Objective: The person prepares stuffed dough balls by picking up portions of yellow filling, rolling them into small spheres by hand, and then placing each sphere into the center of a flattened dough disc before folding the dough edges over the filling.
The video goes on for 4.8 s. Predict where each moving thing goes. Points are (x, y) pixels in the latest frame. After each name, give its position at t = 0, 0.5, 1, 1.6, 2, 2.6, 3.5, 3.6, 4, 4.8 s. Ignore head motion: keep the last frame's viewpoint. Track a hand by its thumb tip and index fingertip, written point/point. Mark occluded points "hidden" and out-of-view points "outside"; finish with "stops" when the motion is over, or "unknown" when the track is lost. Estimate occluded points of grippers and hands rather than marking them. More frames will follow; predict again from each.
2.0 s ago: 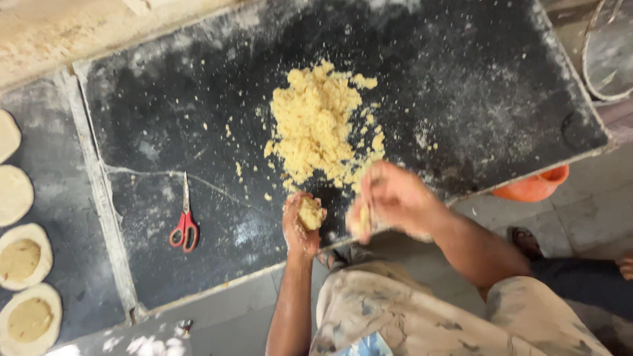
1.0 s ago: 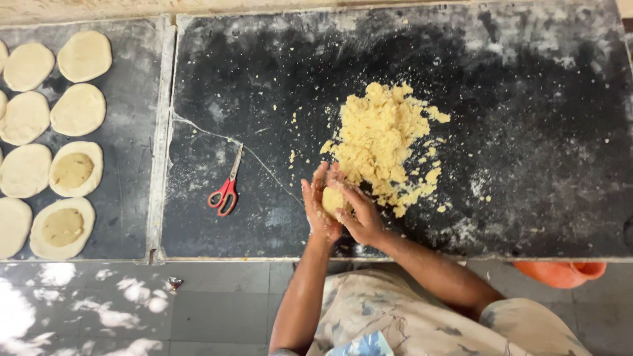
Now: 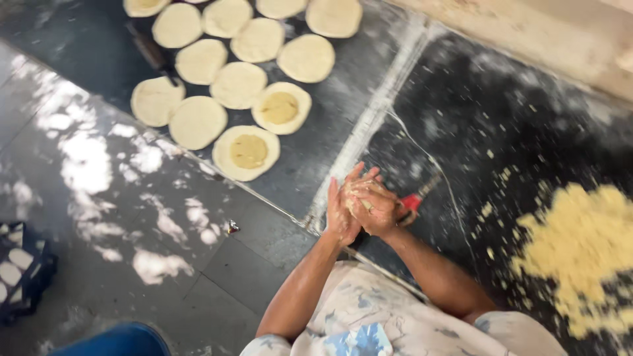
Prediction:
yellow filling ball: (358, 205) (251, 144) (234, 149) (215, 155) stops
yellow filling ball: hidden hidden hidden hidden hidden hidden (575, 297) (559, 293) (585, 328) (605, 337)
left hand: (330, 177)/(364, 164) (201, 184)/(229, 169) (156, 187)/(176, 174) (171, 176)/(191, 167) (244, 168)/(266, 165) (421, 257)/(438, 262) (500, 279)/(513, 282) (510, 281)/(520, 281) (552, 301)/(563, 289) (603, 316)/(621, 320)
right hand: (354, 198)/(354, 193) (239, 133)/(236, 134) (186, 125)/(185, 107) (221, 114)/(219, 91) (339, 197)/(345, 185) (523, 286)/(586, 293) (555, 299)/(589, 285) (542, 295)/(561, 284) (619, 330)/(591, 306) (597, 343)/(631, 322)

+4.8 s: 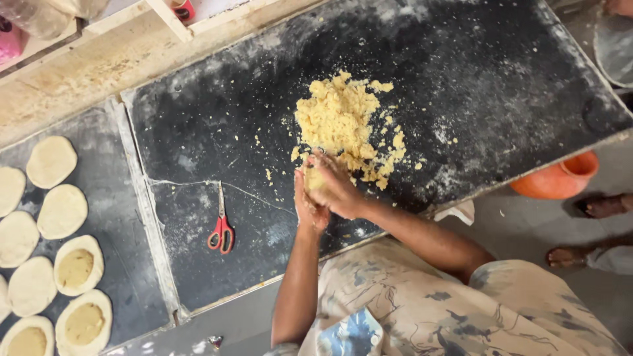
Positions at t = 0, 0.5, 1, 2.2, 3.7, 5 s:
yellow filling ball: (315, 179) (313, 207) (317, 200) (313, 199) (42, 349) outside
left hand: (296, 173)/(316, 160) (306, 186)/(311, 182) (290, 176)/(319, 164) (294, 172)/(329, 163) (87, 309)/(114, 274) outside
right hand: (317, 186)/(316, 157) (321, 193)/(314, 193) (313, 189)/(310, 188) (317, 194)/(310, 189) (86, 315)/(81, 313) outside

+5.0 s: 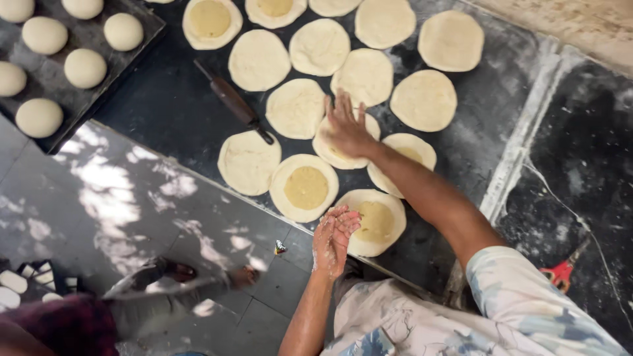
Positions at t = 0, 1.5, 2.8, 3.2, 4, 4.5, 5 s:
yellow filling ball: (342, 146) (394, 172) stops
left hand: (331, 215)/(343, 207) outside outside outside outside outside outside
right hand: (324, 125)/(330, 91) outside outside outside outside outside outside

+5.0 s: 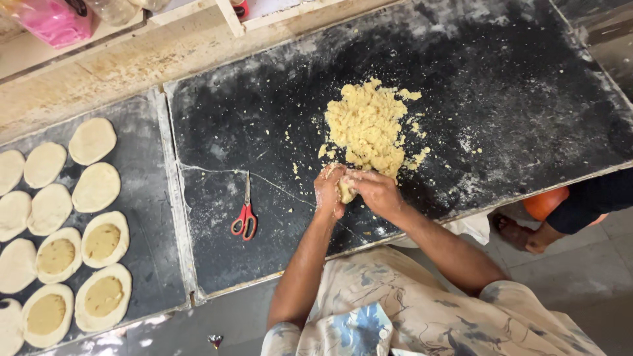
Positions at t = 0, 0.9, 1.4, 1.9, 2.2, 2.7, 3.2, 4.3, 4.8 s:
yellow filling ball: (345, 188) (353, 182) (357, 190) (340, 187) (291, 215) (179, 228) hidden (119, 168) (119, 168)
left hand: (341, 168)/(344, 167) (342, 166)/(351, 162) (336, 171)/(363, 166) (310, 174)/(333, 158) (263, 203)/(295, 189) (134, 287)/(164, 255) (74, 288)/(98, 266) (105, 289)/(128, 271) (225, 280)/(244, 272)
right hand: (357, 184)/(348, 180) (366, 180)/(358, 166) (381, 168)/(373, 163) (350, 183)/(336, 173) (276, 225)/(272, 222) (160, 216)/(154, 221) (83, 170)/(83, 165) (206, 219)/(206, 208) (323, 262)/(327, 249)

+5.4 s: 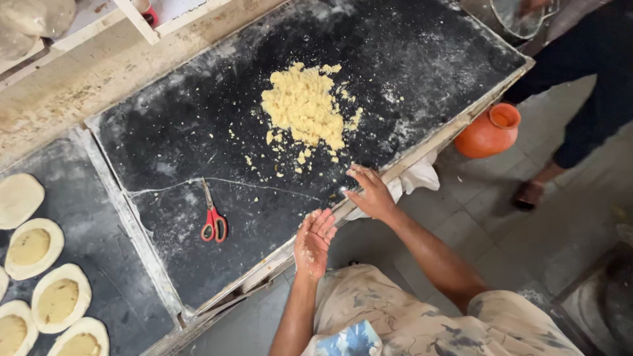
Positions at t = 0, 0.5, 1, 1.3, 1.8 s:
handful of crumbly yellow filling: hidden hidden hidden (336, 123) (316, 145)
left hand: (306, 220)/(319, 213) (297, 174)/(308, 167) (311, 172)/(315, 164) (320, 174)/(320, 165) (319, 188)/(319, 178)
right hand: (348, 192)/(351, 172) (329, 149)/(344, 118) (326, 126)/(320, 118) (339, 136)/(326, 124) (315, 151)/(307, 141)

